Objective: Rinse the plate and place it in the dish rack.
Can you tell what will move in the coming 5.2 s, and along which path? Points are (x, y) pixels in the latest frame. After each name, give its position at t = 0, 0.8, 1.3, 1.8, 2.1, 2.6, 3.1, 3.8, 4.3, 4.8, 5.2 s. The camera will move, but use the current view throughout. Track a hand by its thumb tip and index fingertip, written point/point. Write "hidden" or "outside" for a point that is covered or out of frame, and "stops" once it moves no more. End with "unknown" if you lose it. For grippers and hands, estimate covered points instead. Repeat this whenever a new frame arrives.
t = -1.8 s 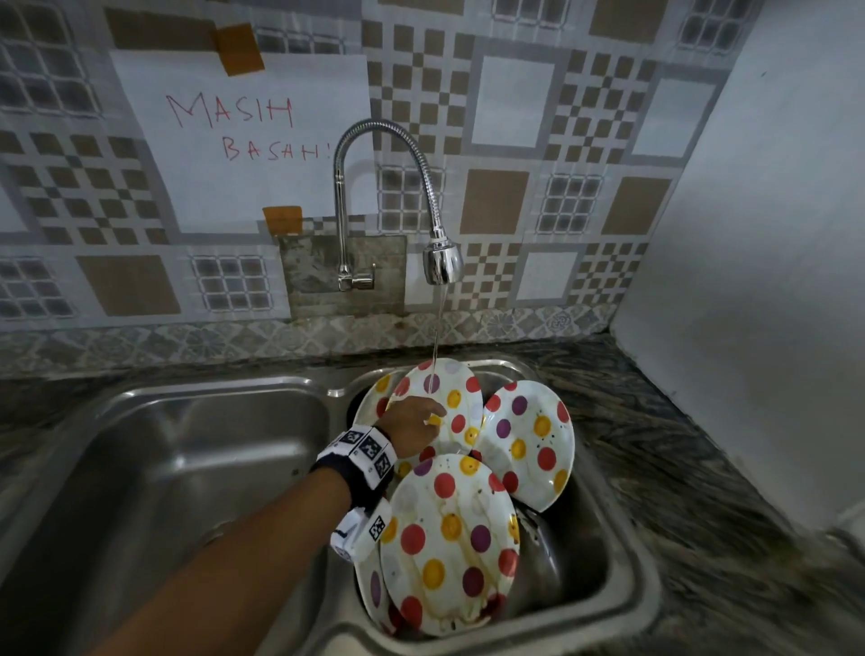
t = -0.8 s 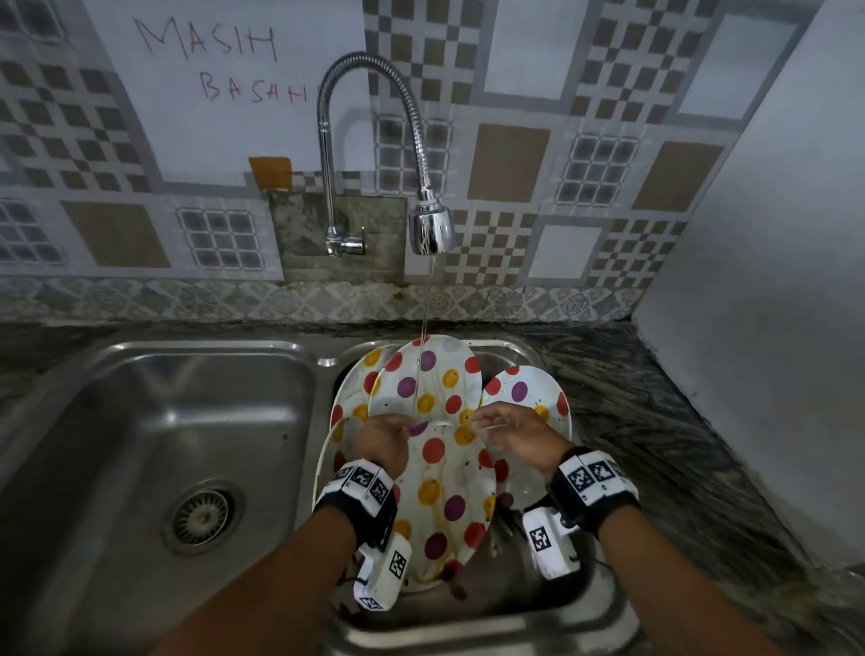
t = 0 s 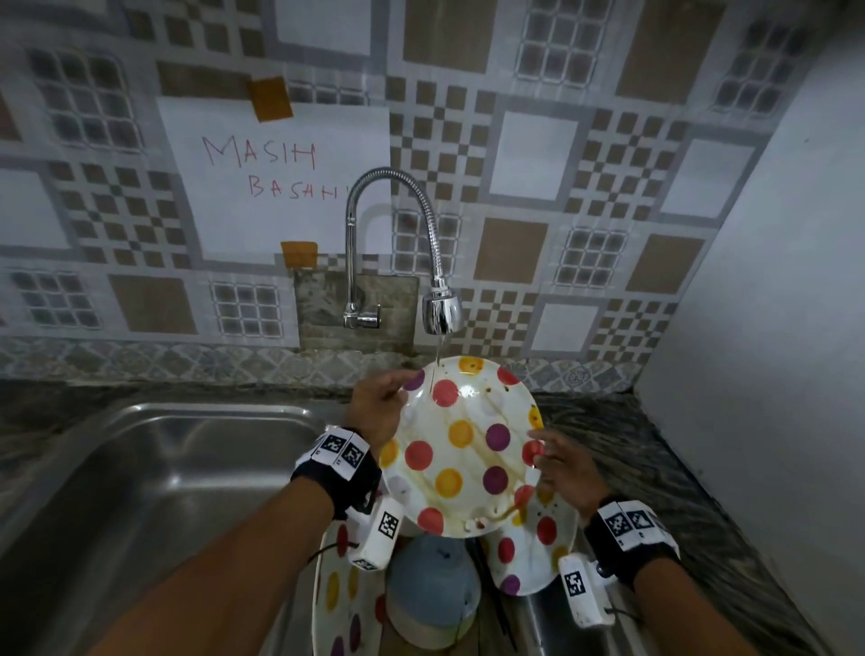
white polka-dot plate: (459, 446) (475, 467) (450, 483) (468, 473) (422, 468) (372, 437) (353, 446) (425, 485) (460, 475) (480, 431) (434, 440)
left hand: (405, 397)/(421, 379) (406, 425)/(416, 406) (376, 448)/(385, 426) (394, 436)/(408, 412) (347, 438)/(359, 415) (291, 422)/(297, 399) (273, 414)/(283, 392) (349, 438)/(362, 419) (390, 432)/(404, 415) (424, 379)/(442, 369) (372, 388)/(388, 380)
right hand: (535, 463)/(528, 444) (549, 465)/(538, 440) (525, 473)/(511, 448) (547, 474)/(537, 450) (507, 461)/(492, 440) (461, 414)/(441, 396) (448, 422)/(426, 406) (518, 468)/(498, 451) (543, 482)/(530, 460) (554, 490)/(550, 448) (515, 470)/(508, 444)

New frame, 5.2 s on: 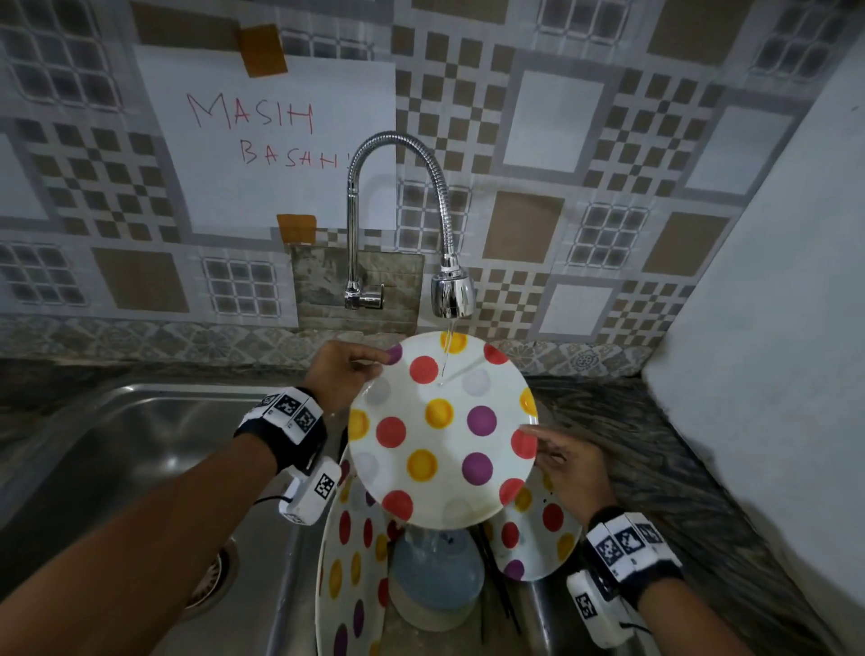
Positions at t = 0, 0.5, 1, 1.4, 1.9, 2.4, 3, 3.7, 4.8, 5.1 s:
white polka-dot plate: (442, 429) (415, 440) (435, 406) (448, 414) (494, 432) (464, 431) (475, 372) (452, 435) (401, 437) (437, 415)
left hand: (375, 372)/(393, 364) (340, 399)/(348, 384) (342, 408)/(357, 403) (372, 418)/(377, 391) (426, 410)/(436, 366) (398, 416)/(402, 370) (403, 381)/(399, 335) (382, 425)/(389, 378) (307, 437)/(312, 431) (348, 453)/(360, 419)
right hand: (524, 459)/(519, 433) (515, 431)/(493, 423) (511, 425)/(505, 423) (520, 428)/(517, 412) (561, 450)/(566, 417) (530, 455)/(539, 417) (550, 367)/(550, 345) (520, 446)/(522, 421) (461, 441)/(458, 419) (507, 429)/(500, 439)

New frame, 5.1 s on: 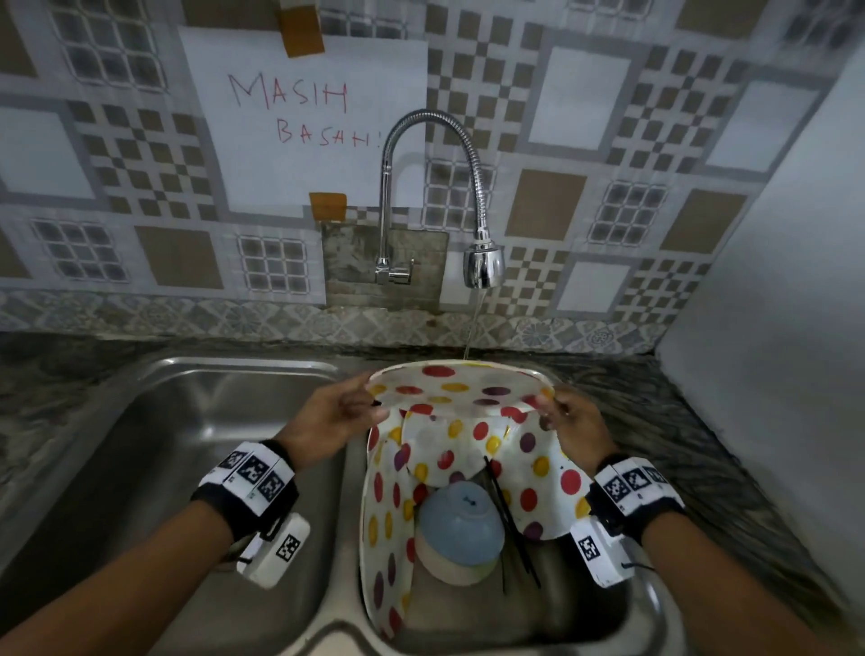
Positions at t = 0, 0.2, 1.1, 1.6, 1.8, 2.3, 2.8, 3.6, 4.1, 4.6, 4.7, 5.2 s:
white polka-dot plate: (459, 388) (470, 392) (688, 516) outside outside outside outside outside hidden hidden hidden hidden
white polka-dot plate: (541, 473) (541, 473) (541, 473) (541, 473) (541, 473) (541, 473) (541, 473) (541, 473) (554, 466) (556, 437) (547, 430) (496, 436)
left hand: (386, 414)/(396, 384) (382, 395)/(382, 383) (602, 489)/(636, 460) outside outside outside outside (469, 446)/(479, 436) (515, 430)/(520, 419) (506, 407)/(517, 387) (491, 396)/(506, 368) (432, 396)/(445, 382)
right hand: (532, 395)/(526, 404) (554, 395)/(545, 402) outside outside unknown

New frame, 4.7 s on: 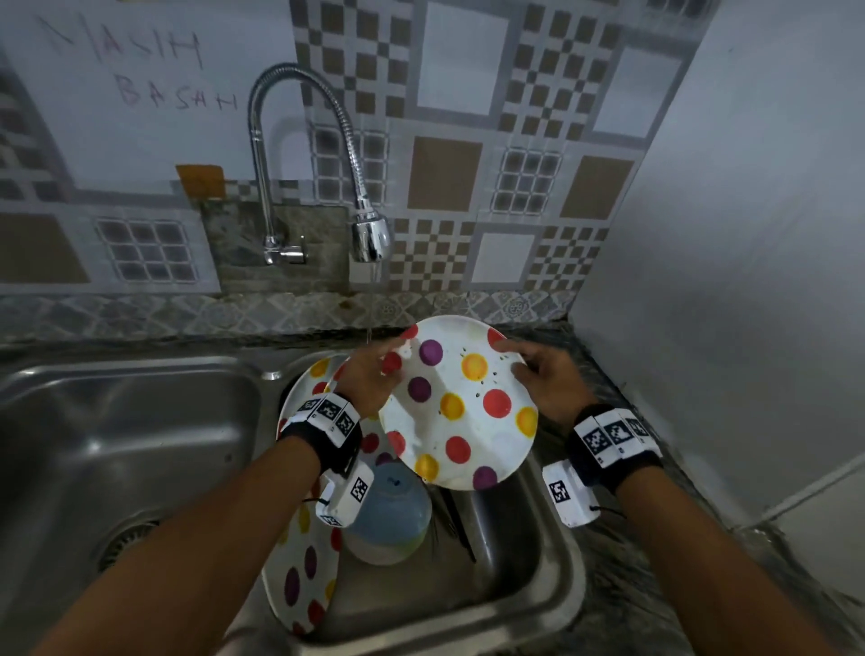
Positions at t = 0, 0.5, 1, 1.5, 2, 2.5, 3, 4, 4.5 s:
white polka-dot plate: (458, 402) (410, 412) (371, 411) (339, 399) (318, 407) (390, 380) (407, 373) (419, 385) (341, 384)
left hand: (399, 374)/(412, 343) (336, 380)/(349, 364) (294, 378)/(307, 362) (250, 374)/(258, 354) (221, 383)/(230, 359) (304, 359)/(307, 342) (326, 372)/(332, 370) (350, 371)/(350, 330) (251, 380)/(249, 340)
right hand: (515, 366)/(492, 348) (478, 374)/(457, 354) (431, 365)/(408, 348) (404, 351)/(387, 338) (405, 383)/(377, 364) (464, 401)/(456, 374) (479, 379)/(471, 372) (487, 374)/(485, 341) (410, 356)/(401, 331)

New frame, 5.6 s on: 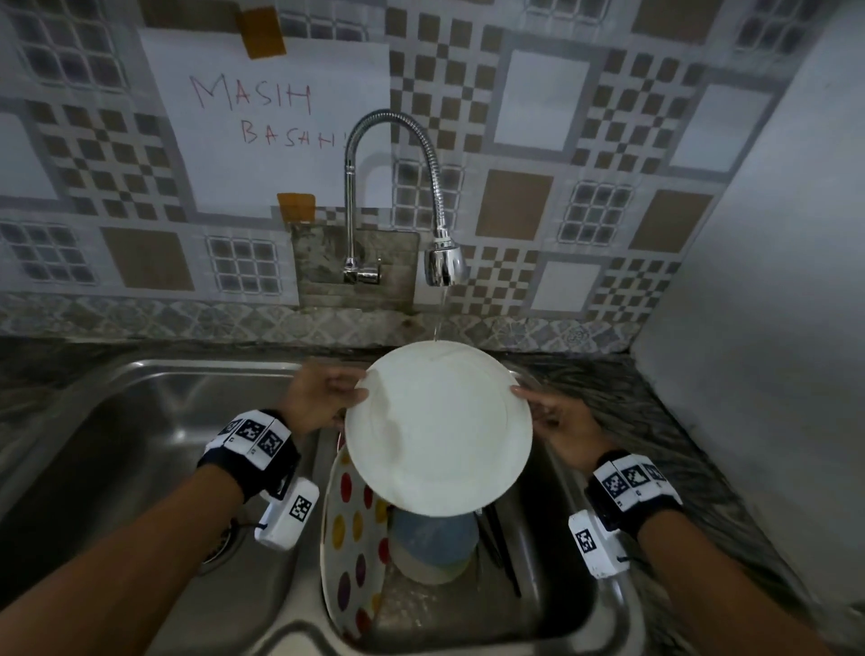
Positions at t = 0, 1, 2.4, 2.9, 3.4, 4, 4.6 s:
white polka-dot plate: (438, 427) (465, 429) outside outside outside outside hidden
white polka-dot plate: (354, 541) (354, 541) hidden hidden hidden hidden (340, 562)
left hand: (366, 393)/(368, 378) (388, 399)/(394, 400) outside outside outside (503, 486)/(517, 464) (343, 499)/(349, 465)
right hand: (525, 423)/(512, 392) (554, 438)/(549, 420) outside outside outside (680, 627)/(703, 575) (433, 501)/(423, 454)

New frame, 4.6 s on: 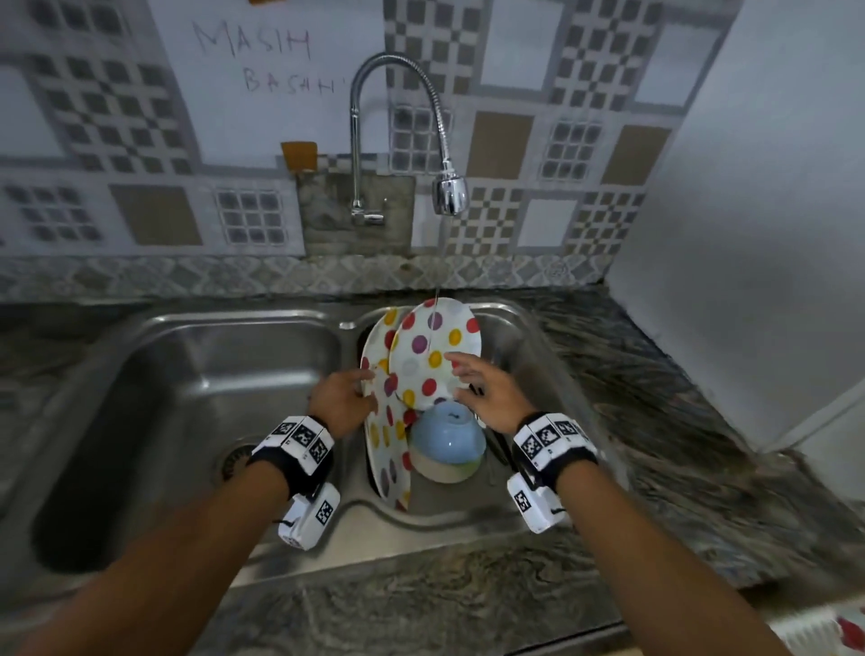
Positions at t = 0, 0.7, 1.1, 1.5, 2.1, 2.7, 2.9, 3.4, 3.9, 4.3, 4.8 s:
white polka-dot plate: (387, 444) (406, 363) (456, 328) (486, 330) (491, 288) (481, 309) (442, 326) (400, 326) (445, 297) (464, 309) (496, 315)
left hand: (378, 403)/(377, 379) (354, 316)/(367, 295) (403, 292)/(410, 272) (436, 291)/(442, 273) (431, 261)/(437, 247) (415, 292)/(419, 277) (375, 309)/(380, 292) (324, 320)/(326, 307) (388, 319)/(389, 315) (410, 310)/(407, 291) (449, 313)/(436, 265)
right hand: (455, 395)/(444, 358) (456, 337)/(441, 315) (506, 312)/(498, 291) (539, 324)/(536, 303) (550, 277)/(546, 259) (536, 288)/(527, 269) (495, 301)/(484, 281) (471, 333)/(452, 310) (506, 309)/(502, 305) (519, 314)/(523, 289) (551, 322)/(556, 297)

